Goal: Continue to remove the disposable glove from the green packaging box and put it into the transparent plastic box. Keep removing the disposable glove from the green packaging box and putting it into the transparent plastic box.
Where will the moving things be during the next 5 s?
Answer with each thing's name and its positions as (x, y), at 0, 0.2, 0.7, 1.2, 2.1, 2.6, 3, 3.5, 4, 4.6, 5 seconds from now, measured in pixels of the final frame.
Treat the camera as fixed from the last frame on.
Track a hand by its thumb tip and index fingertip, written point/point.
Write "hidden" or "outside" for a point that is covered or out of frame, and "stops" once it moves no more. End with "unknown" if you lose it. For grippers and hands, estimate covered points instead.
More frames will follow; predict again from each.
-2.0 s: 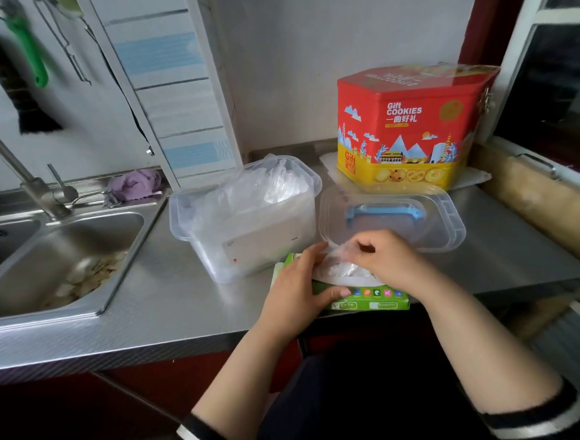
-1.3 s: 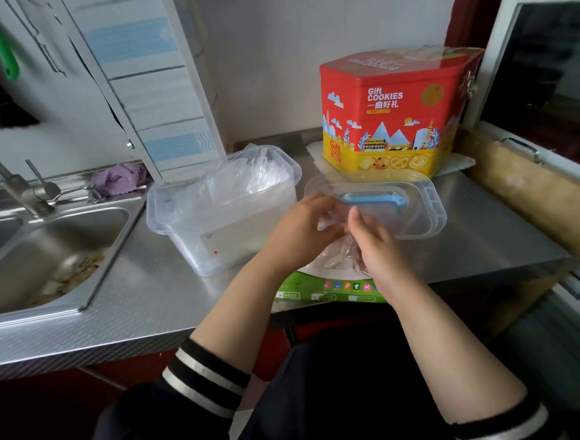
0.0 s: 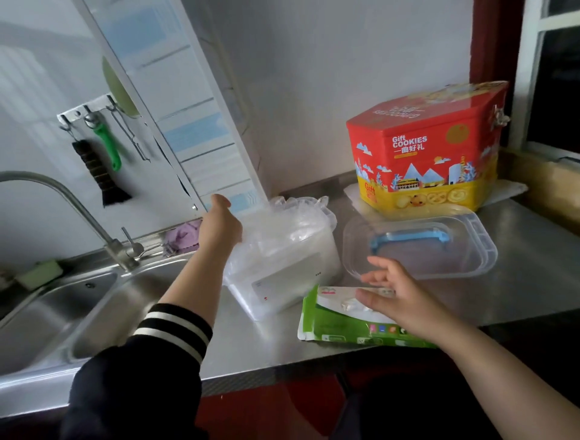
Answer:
clear disposable glove: (263, 227) (265, 236) (272, 235) hidden hidden hidden hidden hidden hidden hidden hidden
clear disposable glove: hidden hidden hidden (361, 301) (378, 276) (387, 230) (352, 251) (373, 262) (317, 208) (254, 229) (255, 237)
left hand: (224, 229)/(225, 207) (219, 236)/(226, 225) (237, 249)/(242, 253) (290, 226)/(293, 230) (375, 332)/(348, 277) (315, 229)/(334, 248) (312, 201)/(322, 243) (350, 218)/(359, 248) (293, 200)/(310, 190) (247, 246)/(238, 230) (246, 256)/(248, 244)
right hand: (356, 291)/(364, 255) (356, 295)/(363, 257) (356, 295)/(360, 262) (348, 315)/(350, 289) (405, 243)/(391, 245) (429, 217)/(419, 203) (390, 254)/(386, 237) (400, 249)/(398, 235) (340, 267)/(348, 228) (246, 241)/(258, 227) (257, 245)/(278, 242)

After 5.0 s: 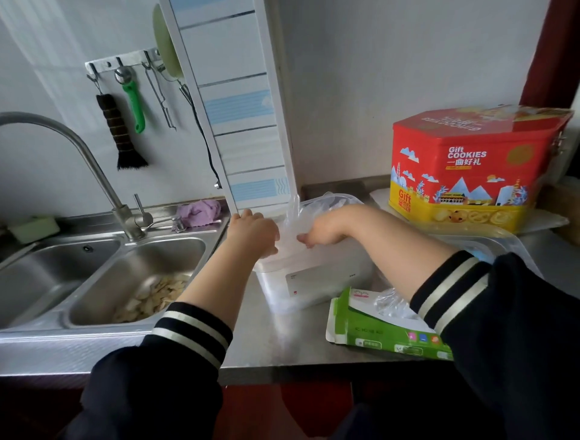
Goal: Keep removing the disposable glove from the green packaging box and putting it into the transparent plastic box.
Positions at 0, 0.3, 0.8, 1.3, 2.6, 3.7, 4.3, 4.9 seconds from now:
clear disposable glove: (292, 227) (317, 221) hidden hidden hidden hidden hidden hidden
clear disposable glove: (394, 305) (394, 305) (406, 300) (457, 217) (347, 202) (348, 224) hidden hidden
clear disposable glove: hidden hidden hidden hidden (411, 311) (411, 311) (398, 306) (441, 243)
left hand: (278, 245)/(279, 233) (286, 199)/(291, 196) (415, 336)/(390, 282) (400, 264)/(384, 248) (298, 198)/(330, 194) (341, 219)/(346, 213) (407, 333)/(390, 294) (380, 266)/(374, 284)
right hand: (297, 236)/(314, 236) (340, 204)/(354, 220) (393, 278)/(394, 285) (471, 195)/(464, 198) (365, 167)/(363, 156) (354, 261)/(366, 264) (386, 290)/(393, 296) (472, 194)/(460, 208)

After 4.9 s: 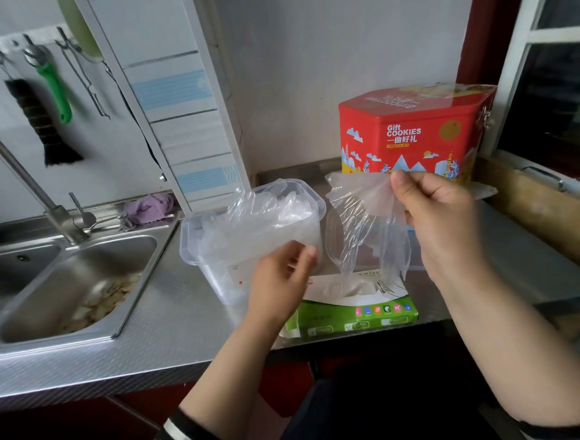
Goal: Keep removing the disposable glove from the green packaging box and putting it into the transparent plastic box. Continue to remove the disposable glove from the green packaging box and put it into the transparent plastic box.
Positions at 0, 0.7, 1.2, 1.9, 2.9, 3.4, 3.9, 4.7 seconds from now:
clear disposable glove: (367, 218) (267, 198) (231, 215) (245, 210) hidden hidden hidden hidden
clear disposable glove: hidden (334, 285) (334, 285) (334, 285) (363, 229) (301, 200) (240, 196) (239, 215)
left hand: (316, 246)/(315, 264) (259, 170)/(261, 178) (198, 208)/(211, 205) (234, 229)/(219, 227) (357, 315)/(336, 261) (242, 176)/(325, 202) (204, 182)/(218, 183) (226, 232)/(239, 237)
right hand: (392, 167)/(382, 182) (274, 232)/(273, 198) (235, 231)/(239, 212) (268, 181)/(284, 197) (377, 188)/(372, 198) (329, 191)/(323, 180) (222, 216)/(226, 199) (243, 216)/(252, 221)

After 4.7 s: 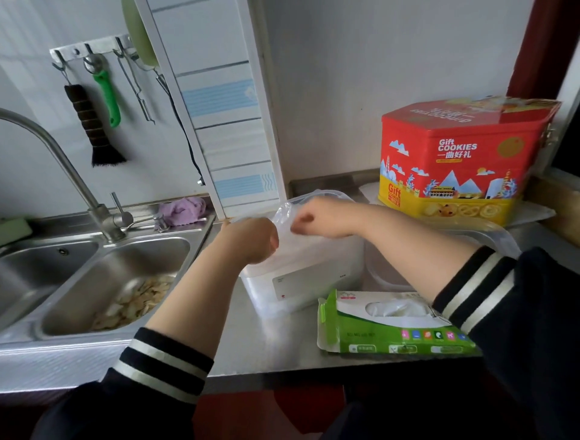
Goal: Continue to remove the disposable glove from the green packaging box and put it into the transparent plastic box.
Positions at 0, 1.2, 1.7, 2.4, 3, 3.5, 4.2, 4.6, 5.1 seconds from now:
clear disposable glove: (397, 308) (383, 308) (397, 300) (428, 254) (326, 203) (284, 232) (311, 223) hidden hidden
left hand: (267, 243)/(280, 248) (408, 328)/(377, 282) (408, 330)/(381, 283) (323, 240)/(368, 264) (297, 179)/(308, 171) (244, 228)/(252, 223) (278, 202)/(279, 185) (407, 325)/(377, 280) (405, 338)/(377, 284)
right hand: (288, 228)/(295, 233) (376, 296)/(381, 303) (398, 267)/(393, 271) (460, 218)/(452, 204) (347, 237)/(348, 200) (290, 237)/(300, 256) (350, 203)/(343, 199) (382, 314)/(379, 306) (378, 318)/(377, 308)

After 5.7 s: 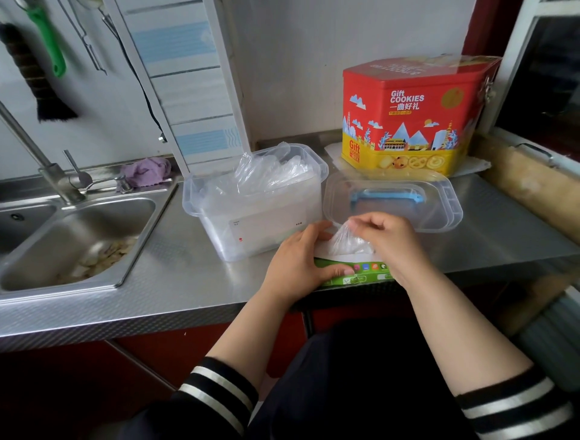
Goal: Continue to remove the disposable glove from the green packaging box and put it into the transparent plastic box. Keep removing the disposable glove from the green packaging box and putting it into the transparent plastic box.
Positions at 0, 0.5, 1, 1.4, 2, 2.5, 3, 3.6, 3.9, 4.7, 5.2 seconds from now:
clear disposable glove: (346, 241) (380, 197) (302, 138) (239, 153) (243, 173) hidden hidden hidden hidden hidden hidden
clear disposable glove: hidden hidden (352, 242) (352, 242) (352, 242) (352, 242) (341, 245) (364, 188) (382, 150) (265, 153) (251, 178)
left hand: (355, 270)/(330, 225) (356, 270)/(329, 239) (284, 109)/(333, 132) (230, 148)/(210, 125) (227, 194)/(230, 174) (274, 158)/(283, 144) (353, 266)/(329, 217) (354, 266)/(332, 231) (349, 245)/(335, 227) (220, 131)/(217, 134) (216, 185)/(220, 185)
right hand: (348, 220)/(348, 219) (415, 163)/(391, 160) (342, 126)/(337, 116) (264, 167)/(255, 150) (267, 168)/(264, 164) (311, 210)/(322, 210) (329, 241)/(330, 246) (375, 145)/(366, 152) (403, 97)/(394, 102) (259, 194)/(259, 157) (256, 183)/(271, 192)

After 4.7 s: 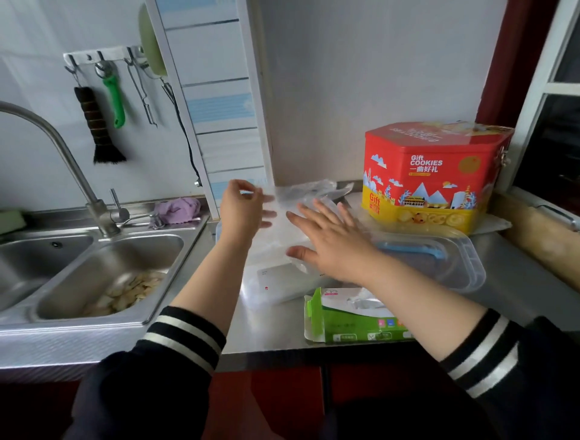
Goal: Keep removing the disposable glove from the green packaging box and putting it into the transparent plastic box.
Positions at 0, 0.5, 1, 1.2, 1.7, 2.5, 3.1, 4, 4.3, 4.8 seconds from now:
clear disposable glove: (295, 209) (277, 226) (305, 222) hidden hidden hidden hidden hidden hidden hidden
clear disposable glove: (367, 300) (367, 300) (367, 300) (367, 300) (380, 298) (401, 271) (397, 270) (289, 211) (286, 224) hidden
left hand: (256, 187)/(253, 189) (245, 231)/(248, 230) (278, 170)/(279, 191) (343, 220)/(346, 232) (379, 321)/(358, 277) (382, 323)/(358, 282) (393, 237)/(383, 264) (240, 198)/(247, 173) (242, 216)/(248, 211) (333, 192)/(332, 190)
right hand: (288, 247)/(288, 211) (282, 232)/(295, 240) (345, 213)/(338, 224) (350, 268)/(354, 262) (355, 305)/(358, 296) (418, 256)/(404, 253) (398, 266)/(391, 261) (360, 288)/(372, 259) (360, 288)/(371, 260) (368, 277)/(369, 264)

